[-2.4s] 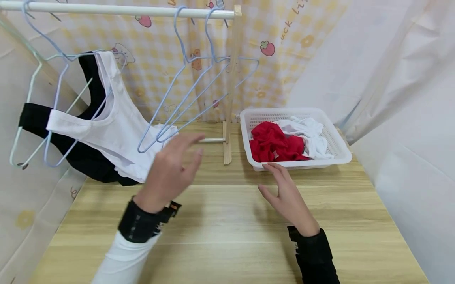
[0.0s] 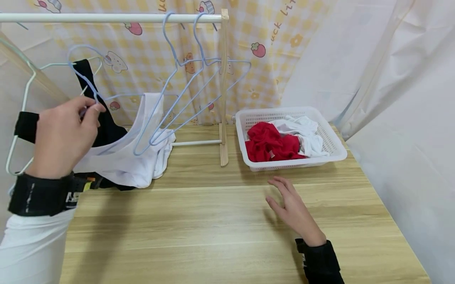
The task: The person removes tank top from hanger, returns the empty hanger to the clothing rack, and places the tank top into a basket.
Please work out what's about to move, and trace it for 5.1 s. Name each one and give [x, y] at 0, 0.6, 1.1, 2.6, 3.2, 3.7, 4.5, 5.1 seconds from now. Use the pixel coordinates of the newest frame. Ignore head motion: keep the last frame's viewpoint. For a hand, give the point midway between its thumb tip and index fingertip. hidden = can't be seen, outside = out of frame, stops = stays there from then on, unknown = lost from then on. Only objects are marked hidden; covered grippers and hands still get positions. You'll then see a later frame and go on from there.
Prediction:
white tank top: [132, 154] [142, 161] [153, 163] [195, 177] [196, 180] [197, 180] [200, 184] [194, 183]
blue wire hanger: [100, 129] [124, 169] [149, 182] [220, 186] [210, 179] [213, 182] [192, 154] [117, 121]
left hand: [93, 105] [118, 157] [146, 181] [213, 182] [189, 185] [180, 185] [156, 169] [75, 145]
right hand: [266, 191] [263, 192] [262, 188] [286, 180] [301, 171] [296, 173] [243, 190] [234, 206]

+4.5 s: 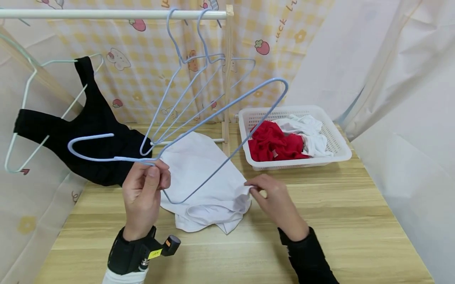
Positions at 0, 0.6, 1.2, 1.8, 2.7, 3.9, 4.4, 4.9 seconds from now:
white tank top: [203, 183] [196, 182] [196, 183] [196, 183] [196, 183] [196, 183] [192, 186] [203, 195]
blue wire hanger: [196, 154] [119, 120] [104, 140] [138, 99] [163, 95] [161, 90] stops
left hand: [159, 169] [77, 144] [75, 134] [115, 81] [146, 74] [166, 184] [173, 194] [171, 197]
right hand: [246, 190] [237, 206] [248, 203] [250, 204] [252, 204] [190, 180] [176, 178] [185, 189]

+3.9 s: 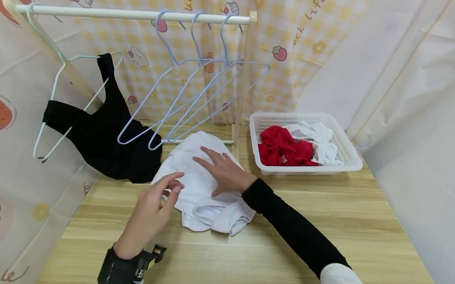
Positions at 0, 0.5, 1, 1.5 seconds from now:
white tank top: [203, 185] [200, 185] [211, 195] hidden
left hand: [179, 182] [185, 192] [182, 195] unknown
right hand: [200, 179] [186, 177] [194, 188] unknown

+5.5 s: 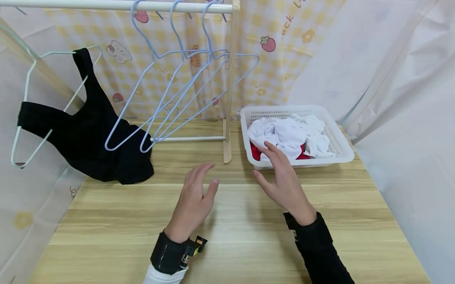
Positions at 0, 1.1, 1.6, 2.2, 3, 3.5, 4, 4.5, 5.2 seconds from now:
black tank top: [95, 140] [95, 140] [95, 140] [96, 141] [106, 139] [112, 147] [134, 154] [137, 154] [174, 173]
mint green wire hanger: [48, 88] [48, 88] [46, 88] [56, 86] [69, 85] [80, 104] [115, 155] [132, 180] [203, 195]
left hand: [214, 172] [97, 46] [17, 53] [38, 62] [42, 47] [62, 79] [112, 140] [134, 181] [201, 197]
right hand: [255, 161] [265, 183] [261, 188] [260, 191] [261, 194] [260, 194] [260, 195] [258, 195] [273, 187]

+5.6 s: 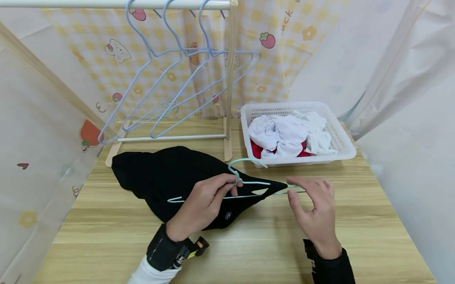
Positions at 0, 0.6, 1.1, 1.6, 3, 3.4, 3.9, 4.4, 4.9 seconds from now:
black tank top: [186, 181] [194, 183] [210, 187] [228, 188] [221, 195] stops
mint green wire hanger: [236, 190] [254, 188] [232, 182] [232, 157] [36, 146] [55, 162] [82, 126] [104, 79] hidden
left hand: [234, 186] [248, 182] [217, 177] [189, 169] outside [20, 154] [56, 106] [83, 49] unknown
right hand: [287, 185] [284, 182] [323, 174] [345, 165] [280, 197] [279, 198] [278, 201] [277, 202] unknown

